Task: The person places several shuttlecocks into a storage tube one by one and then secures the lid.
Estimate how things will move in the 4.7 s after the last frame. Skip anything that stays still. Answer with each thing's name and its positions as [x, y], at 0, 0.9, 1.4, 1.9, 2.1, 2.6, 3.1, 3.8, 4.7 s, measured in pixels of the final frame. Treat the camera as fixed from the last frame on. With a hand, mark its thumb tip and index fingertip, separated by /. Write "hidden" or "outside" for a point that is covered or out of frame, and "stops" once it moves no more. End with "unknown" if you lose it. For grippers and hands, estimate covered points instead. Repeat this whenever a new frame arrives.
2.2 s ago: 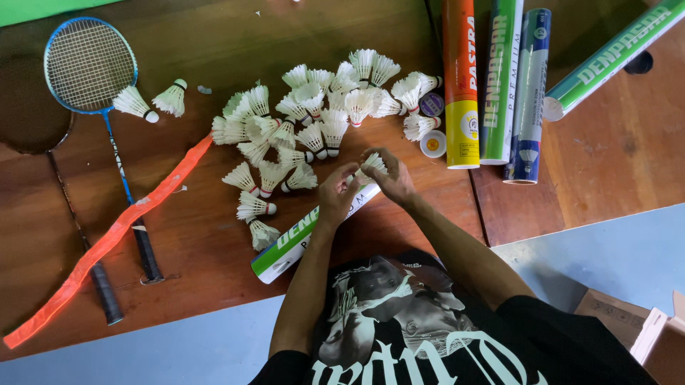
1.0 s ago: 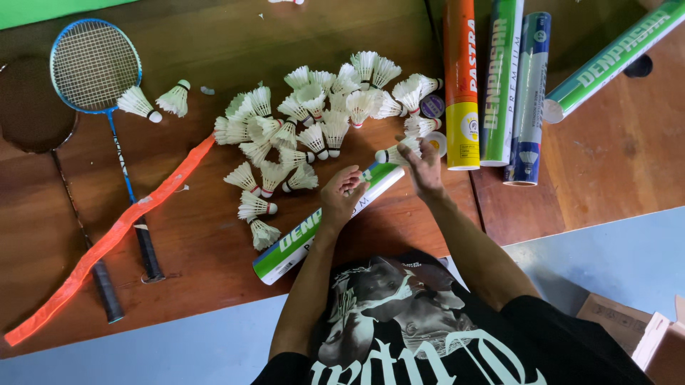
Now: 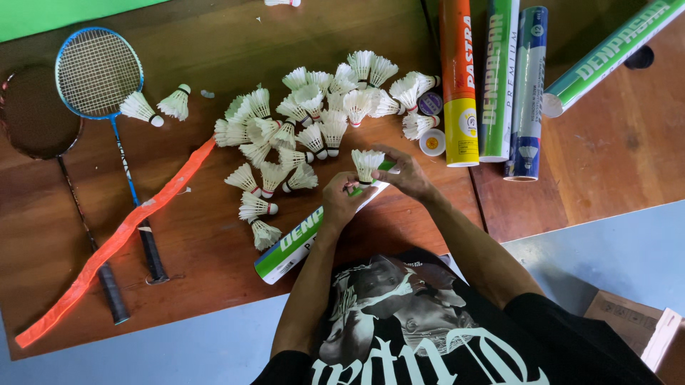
white feather shuttlecock: [366, 166] [357, 163] [352, 163] [362, 163] [365, 165] [361, 164] [365, 159] [405, 155] [394, 156]
left hand: [376, 188]/[359, 184] [374, 185]/[357, 183] [361, 178]/[353, 184] [364, 185]/[358, 184] [367, 185]/[363, 184] [364, 182]/[355, 175] [364, 179]/[366, 176] [362, 182]/[359, 169] [360, 181]/[358, 169]
right hand: [366, 175]/[370, 147] [378, 155]/[366, 152] [338, 180]/[361, 167] [343, 181]/[363, 153] [340, 183]/[351, 162] [341, 182]/[349, 166] [346, 165]/[359, 135] [401, 138]/[409, 145] [403, 165]/[404, 163]

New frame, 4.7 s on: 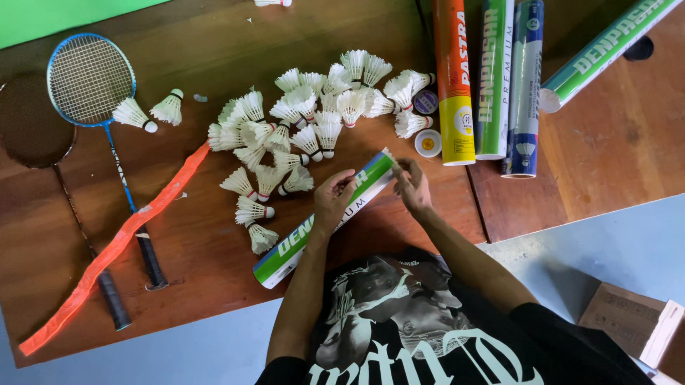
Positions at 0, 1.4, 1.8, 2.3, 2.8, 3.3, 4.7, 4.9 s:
white feather shuttlecock: [412, 124] [411, 126] [389, 140] [357, 168] [362, 167] [365, 169] [362, 165] [349, 163]
left hand: [355, 183]/[353, 170] [356, 185]/[355, 172] [356, 184]/[353, 170] [361, 184]/[357, 183] [369, 185]/[360, 181] [365, 184]/[363, 188] [355, 179]/[356, 177] [340, 177]/[351, 184]
right hand: [399, 165]/[400, 162] [407, 138]/[424, 117] [390, 153]/[397, 123] [353, 190]/[351, 158] [345, 170]/[354, 144] [357, 159]/[361, 137] [354, 167]/[357, 139] [364, 160]/[363, 133]

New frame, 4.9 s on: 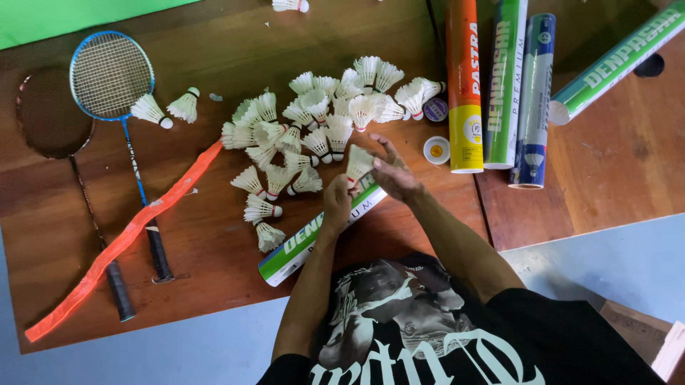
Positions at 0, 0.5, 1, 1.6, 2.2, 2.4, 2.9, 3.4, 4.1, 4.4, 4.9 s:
left hand: [347, 179]/[358, 186] [352, 177]/[342, 168] [344, 173]/[348, 179] [348, 175]/[344, 172] [350, 177]/[344, 171] [346, 177]/[341, 169] [348, 175]/[338, 170] [349, 175]/[340, 170] [339, 172]/[338, 166] [346, 177]/[338, 166] [332, 169]/[349, 190]
right hand: [372, 162]/[372, 137] [349, 183]/[355, 174] [376, 151]/[372, 162] [360, 161]/[363, 164] [355, 163]/[358, 166] [357, 153]/[357, 160] [360, 162]/[360, 162] [367, 145]/[361, 158] [353, 166]/[356, 169] [352, 163]/[353, 164] [360, 147]/[359, 160]

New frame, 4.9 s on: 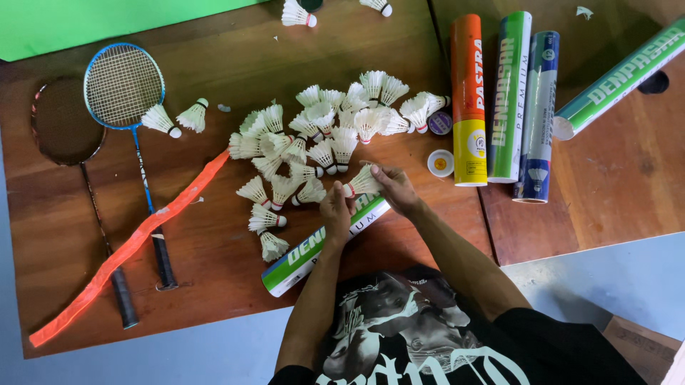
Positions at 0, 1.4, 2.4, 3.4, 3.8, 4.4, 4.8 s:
white feather shuttlecock: [363, 183] [362, 180] [406, 176] hidden hidden hidden hidden
left hand: [338, 182]/[354, 203] [345, 187]/[347, 185] [351, 190]/[353, 188] [362, 197]/[359, 194] [367, 202]/[366, 200] [359, 202]/[361, 199] [358, 201]/[359, 197]
right hand: [365, 162]/[364, 175] [378, 174]/[375, 176] [412, 176]/[411, 179] [389, 187]/[386, 165] [386, 201]/[386, 167] [386, 205]/[393, 170] [387, 197]/[390, 166]

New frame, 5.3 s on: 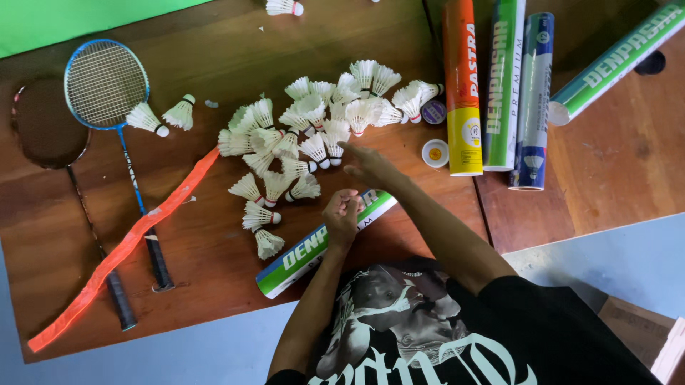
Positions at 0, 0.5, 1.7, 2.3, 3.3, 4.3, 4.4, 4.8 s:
green and white Denpasar tube: [326, 241] [328, 237] [329, 233] [331, 236] [332, 236] [327, 234] [331, 240] [370, 221]
white tube lid with yellow sticker: [435, 153] [435, 153] [435, 153] [435, 153] [435, 153] [411, 175] [413, 186] [464, 182]
white feather shuttlecock: [360, 115] [374, 123] hidden hidden hidden hidden hidden hidden
left hand: [356, 199]/[355, 193] [355, 198]/[355, 192] [357, 197]/[357, 191] [358, 204]/[358, 195] [358, 203]/[358, 194] [383, 216]/[368, 188] [386, 222]/[373, 200] [417, 224]/[417, 190]
right hand: [342, 169]/[337, 146] [374, 139]/[375, 132] [397, 187]/[397, 186] [391, 192]/[389, 192] [388, 194]/[394, 185] [413, 185]/[417, 184] [415, 191]/[415, 191] [472, 190]/[446, 166]

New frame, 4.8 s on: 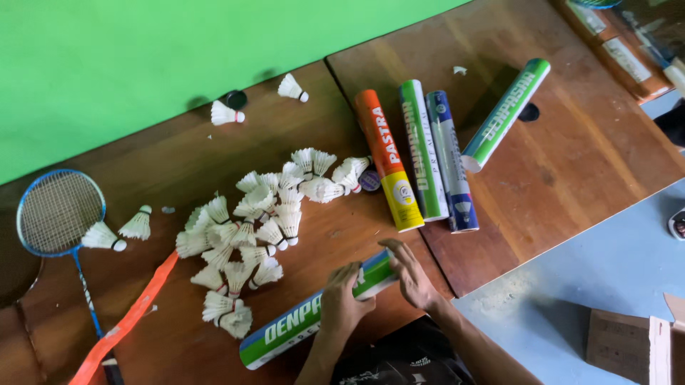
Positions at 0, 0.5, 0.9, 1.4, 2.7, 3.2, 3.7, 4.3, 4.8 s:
green and white Denpasar tube: [321, 307] [350, 299] [350, 292] [341, 287] [236, 356] [224, 342] hidden hidden [199, 361]
white tube lid with yellow sticker: [394, 261] [427, 261] [427, 251] hidden outside hidden hidden hidden [177, 374]
left hand: [370, 298]/[363, 266] [403, 293]/[391, 257] [399, 292]/[392, 268] [395, 278]/[370, 243] [282, 356]/[248, 314] [254, 342]/[240, 302] outside outside/[240, 341] outside/[183, 289]
right hand: [404, 266]/[382, 242] [414, 257]/[408, 246] [405, 254]/[405, 247] [393, 254]/[381, 234] outside/[198, 335] [207, 331]/[203, 309] [147, 367]/[121, 294] [157, 334]/[148, 296] [171, 325]/[181, 311]

